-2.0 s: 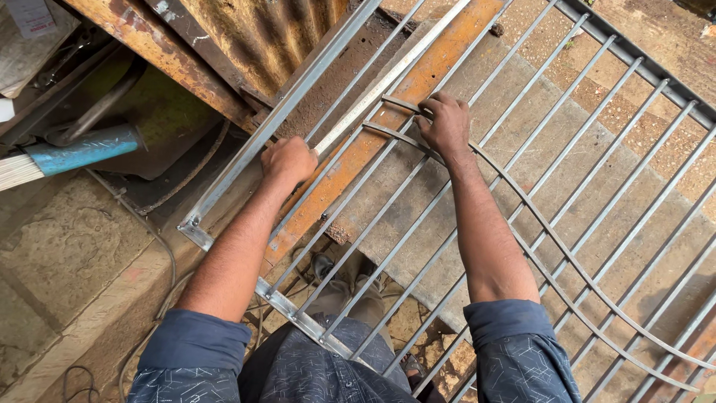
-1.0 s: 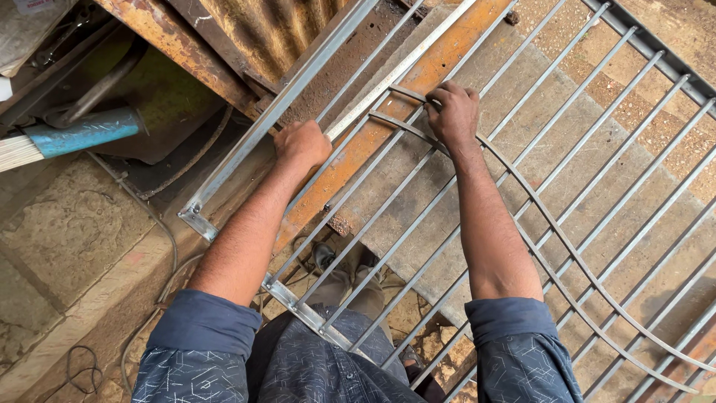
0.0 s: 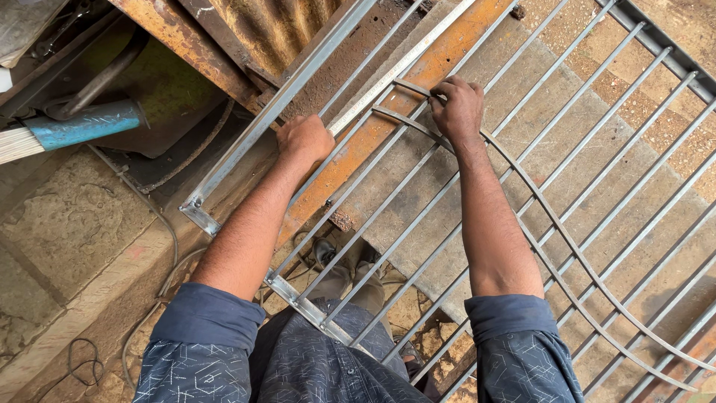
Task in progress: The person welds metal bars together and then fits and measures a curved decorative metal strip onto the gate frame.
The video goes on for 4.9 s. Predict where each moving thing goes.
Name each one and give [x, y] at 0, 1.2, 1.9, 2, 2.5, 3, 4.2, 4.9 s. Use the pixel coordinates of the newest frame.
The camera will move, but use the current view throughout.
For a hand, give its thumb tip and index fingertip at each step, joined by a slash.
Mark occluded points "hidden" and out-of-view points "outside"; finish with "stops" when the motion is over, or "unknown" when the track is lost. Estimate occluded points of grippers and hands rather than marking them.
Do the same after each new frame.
left hand: [328, 136]/[315, 136] [328, 136]/[317, 134] [322, 146]/[307, 162] [319, 150]/[301, 167] [313, 150]/[301, 158] [322, 134]/[310, 125] [324, 138]/[315, 131] [320, 140]/[314, 135]
right hand: [432, 100]/[433, 94] [432, 100]/[433, 95] [434, 103]/[437, 89] [435, 106]/[439, 81] [402, 137]/[411, 114] [407, 139]/[415, 117] [430, 100]/[430, 92] [425, 103]/[429, 87]

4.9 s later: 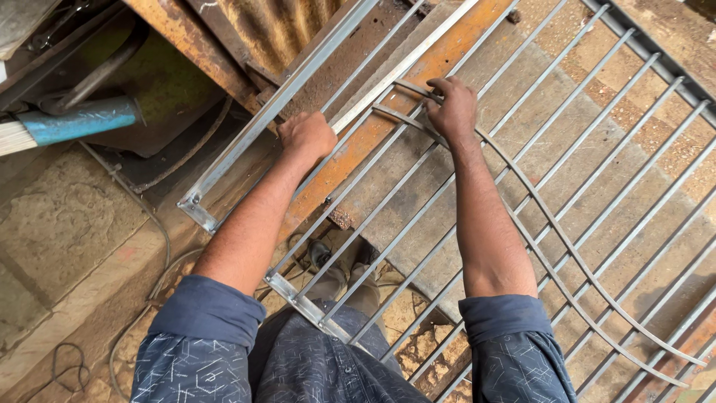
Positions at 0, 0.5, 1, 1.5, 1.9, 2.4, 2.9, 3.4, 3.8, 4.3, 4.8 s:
tape measure with white blade: [398, 68] [398, 58] [410, 54] [405, 57] [399, 71] [399, 71] [404, 65] stops

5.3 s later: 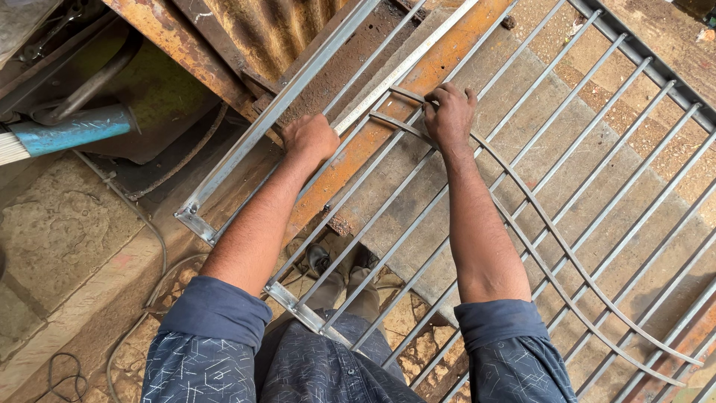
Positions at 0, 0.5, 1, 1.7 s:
tape measure with white blade: [401, 68] [403, 67] [395, 60] [411, 57]
left hand: [331, 137]/[322, 138] [332, 139]/[322, 138] [315, 142]/[305, 143] [324, 139]/[312, 136]

